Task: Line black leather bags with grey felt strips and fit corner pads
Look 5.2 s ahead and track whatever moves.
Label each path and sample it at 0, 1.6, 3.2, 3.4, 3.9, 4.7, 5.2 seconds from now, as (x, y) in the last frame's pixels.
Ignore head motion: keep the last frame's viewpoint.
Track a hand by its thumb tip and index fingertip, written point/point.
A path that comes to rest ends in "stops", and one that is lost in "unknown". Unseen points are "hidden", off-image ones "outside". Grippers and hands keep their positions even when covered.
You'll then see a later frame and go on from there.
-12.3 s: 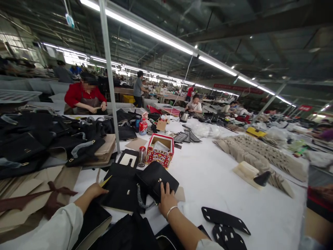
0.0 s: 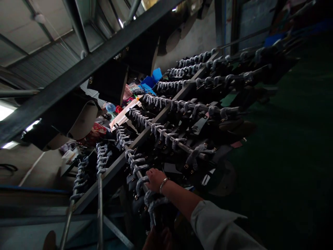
bunch of black bags with plastic-wrapped handles: (151, 201) (150, 204) (149, 249) (149, 249) (156, 246) outside outside
left hand: (160, 225)/(164, 223) (175, 234)/(173, 225) outside/(156, 238) outside/(154, 236) (150, 243)/(154, 232) outside outside
right hand: (146, 184)/(147, 175) (133, 177)/(140, 169) (147, 207)/(139, 193) (155, 210)/(136, 200) (152, 200)/(138, 195) (151, 213)/(145, 211) (154, 222)/(147, 217)

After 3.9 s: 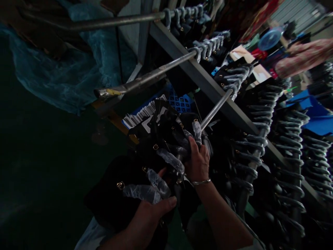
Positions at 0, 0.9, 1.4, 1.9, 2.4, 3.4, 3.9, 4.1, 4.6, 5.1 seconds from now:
bunch of black bags with plastic-wrapped handles: (153, 174) (138, 197) (122, 202) (126, 208) (121, 215) (127, 203) (127, 196) (113, 204) (127, 196) (140, 190)
left hand: (174, 195)/(164, 169) (139, 245)/(151, 188) (97, 244)/(125, 215) outside/(145, 197) outside/(154, 202) outside/(173, 192) outside/(171, 195) outside/(167, 217) (158, 232)/(160, 195) (149, 189)/(151, 188)
right hand: (185, 157)/(191, 137) (183, 166)/(179, 151) (179, 178)/(176, 158) (178, 176)/(171, 154) (177, 176)/(170, 153) (183, 145)/(184, 140) (173, 140)/(173, 152) (161, 146)/(166, 161) (170, 182)/(171, 157) (171, 185)/(171, 163)

